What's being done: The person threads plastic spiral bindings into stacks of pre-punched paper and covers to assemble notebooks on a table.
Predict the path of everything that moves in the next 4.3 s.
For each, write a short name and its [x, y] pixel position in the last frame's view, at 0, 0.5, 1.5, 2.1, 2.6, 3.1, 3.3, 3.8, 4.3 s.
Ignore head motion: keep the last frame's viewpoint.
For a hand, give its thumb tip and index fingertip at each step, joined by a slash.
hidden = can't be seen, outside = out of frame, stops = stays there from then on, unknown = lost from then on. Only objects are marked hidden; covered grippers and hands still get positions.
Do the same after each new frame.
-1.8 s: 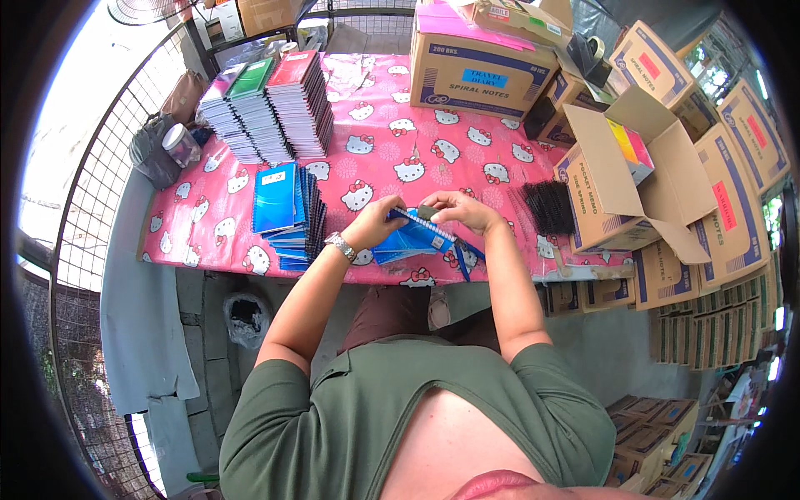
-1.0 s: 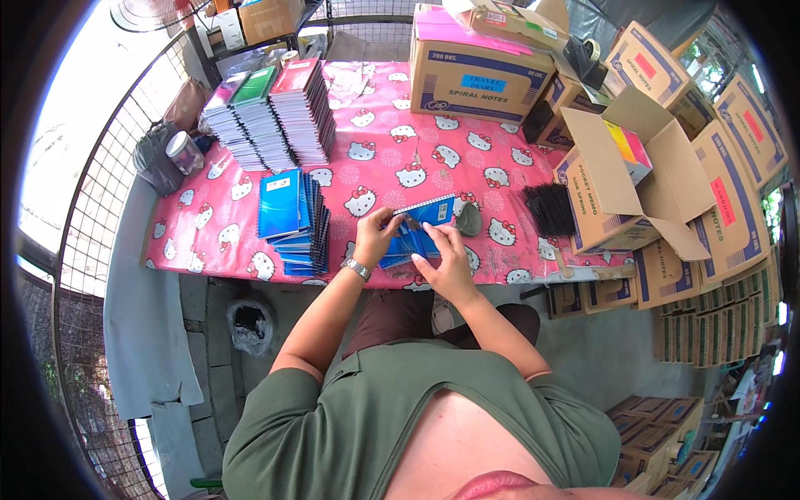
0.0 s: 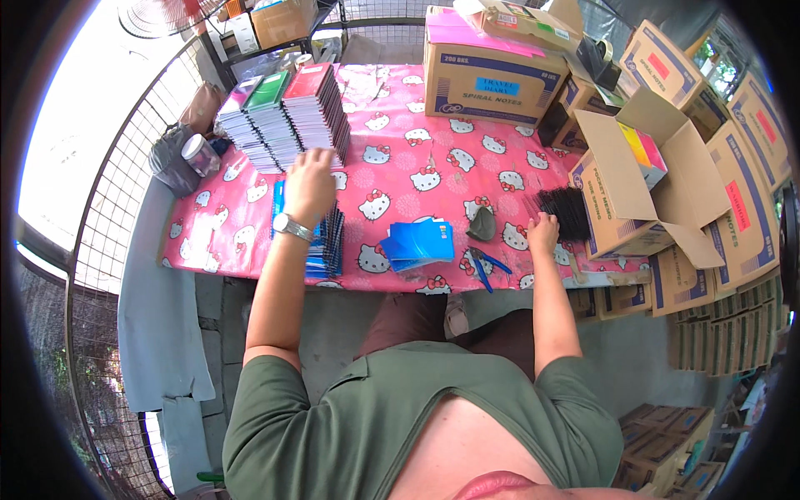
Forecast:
dark green rubber pad: [481, 224] [481, 224] [481, 224] [468, 224] [453, 226] [452, 223] [453, 223] [492, 222] [492, 222]
blue-handled pliers: [484, 264] [484, 264] [484, 264] [484, 264] [484, 264] [484, 264] [484, 264] [477, 264] [417, 243]
blue notebook: [421, 241] [424, 241] [418, 236] [408, 232] [422, 234] [425, 243] [426, 246] [425, 227] [428, 224]
black spiral coil: hidden [505, 213] [450, 227] [438, 229] [429, 231] [429, 232] [429, 232] [426, 212] [428, 211]
left hand: [336, 178]/[337, 156] [421, 259]/[428, 249] [435, 244]/[442, 229] [429, 244]/[423, 229] [434, 249]/[431, 230] [413, 235]/[412, 220] [415, 235]/[413, 220] [400, 223]/[400, 218] [399, 225]/[400, 219]
right hand: [527, 221]/[536, 215] [511, 226]/[505, 207] [453, 246]/[454, 228] [474, 238]/[467, 221] [472, 237]/[457, 229] [460, 226]/[445, 218] [466, 221]/[448, 215] [473, 275]/[488, 252] [417, 257]/[424, 229]

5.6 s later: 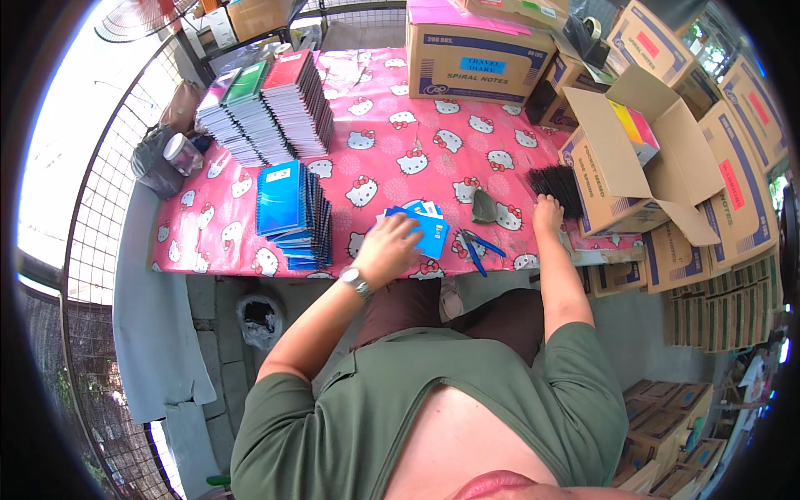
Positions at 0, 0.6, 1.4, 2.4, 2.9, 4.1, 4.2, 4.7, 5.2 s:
dark green rubber pad: [484, 207] [484, 207] [484, 207] [484, 207] [466, 202] [479, 196] [489, 201] stops
blue-handled pliers: [476, 247] [476, 247] [476, 247] [476, 247] [476, 247] [476, 247] [476, 247] [431, 235] [434, 244]
blue notebook: [422, 232] [417, 219] [417, 216] [416, 218] [414, 218] [428, 229] [424, 226] [421, 208] [424, 188]
black spiral coil: [528, 189] [452, 222] [455, 222] [450, 218] hidden [432, 216] [428, 206] [424, 194] hidden
left hand: [412, 247]/[414, 233] [421, 228]/[426, 219] [435, 223]/[431, 215] [437, 231]/[444, 216] [424, 227]/[423, 213] [412, 215]/[411, 203] [408, 211]/[406, 201] [400, 210]/[401, 206] [392, 202]/[396, 187]
right hand: [534, 206]/[541, 201] [458, 226]/[456, 217] [460, 229]/[459, 219] [456, 234]/[459, 215] [476, 219]/[463, 202] [470, 206]/[478, 189] [481, 211]/[495, 192] [432, 252]/[439, 224] [433, 245]/[431, 225]

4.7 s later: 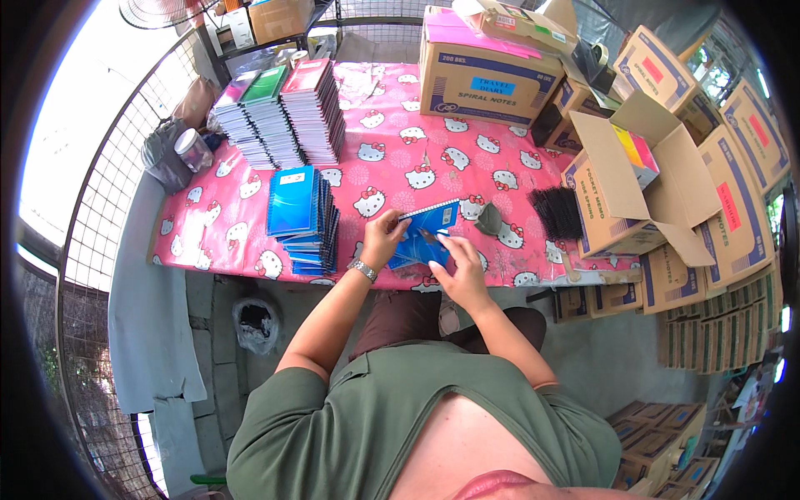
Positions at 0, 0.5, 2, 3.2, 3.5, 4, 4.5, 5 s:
dark green rubber pad: [489, 221] [489, 221] [489, 221] [489, 221] [478, 221] [457, 227] [453, 222] [495, 220]
blue-handled pliers: [439, 246] [441, 255] [483, 269] stops
blue notebook: [428, 221] [432, 201] [292, 201] stops
blue notebook: [410, 254] [410, 254] [421, 233] [418, 234] [417, 232] [429, 242] [427, 241] [430, 226]
black spiral coil: hidden hidden [457, 236] [448, 230] [442, 232] [433, 235] [431, 232] [432, 213]
left hand: [406, 222]/[407, 218] [400, 214]/[405, 199] [432, 243]/[432, 233] [439, 247]/[442, 237] [432, 244]/[431, 229] [422, 242]/[423, 224] [416, 234]/[416, 218] [411, 223]/[408, 215]
right hand: [436, 264]/[444, 238] [437, 257]/[436, 238] [465, 244]/[460, 232] [459, 242]/[457, 230] [477, 229]/[473, 217] [463, 233]/[457, 229] [456, 228]/[448, 224] [488, 252]/[503, 236]

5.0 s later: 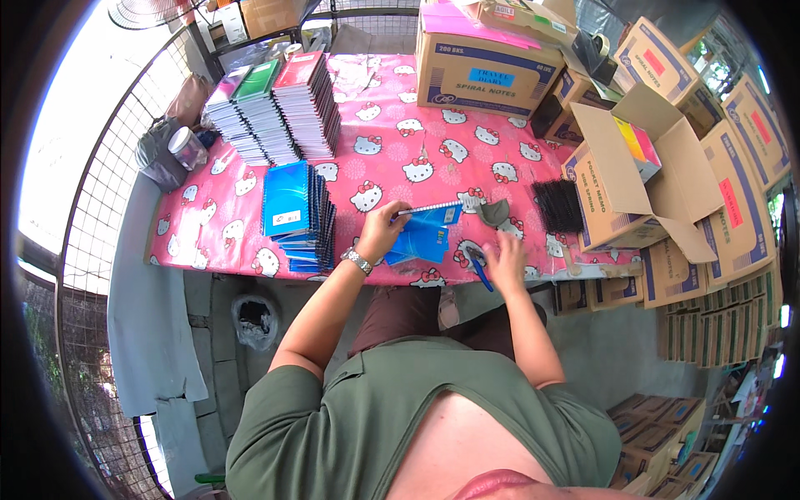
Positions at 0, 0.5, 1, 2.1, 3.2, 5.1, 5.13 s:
dark green rubber pad: [494, 214] [494, 214] [494, 214] [494, 214] [494, 214] [442, 231] [439, 231]
blue-handled pliers: [478, 264] [466, 256] [428, 237] [481, 262] stops
blue notebook: [429, 220] [435, 218] [432, 216] [287, 197] stops
blue notebook: [421, 245] [421, 245] [421, 245] [421, 245] [472, 235] [461, 247] [460, 248]
left hand: [409, 217]/[406, 209] [414, 215]/[408, 204] [413, 217]/[409, 212] [267, 212]/[256, 206] [418, 228]/[426, 217] [414, 239]/[413, 225] [414, 238]/[413, 224]
right hand: [487, 246]/[503, 230] [459, 266]/[471, 242] [428, 255]/[438, 229] [536, 212]/[544, 204] [450, 242]/[452, 226] [454, 238]/[440, 224] [449, 241]/[437, 226]

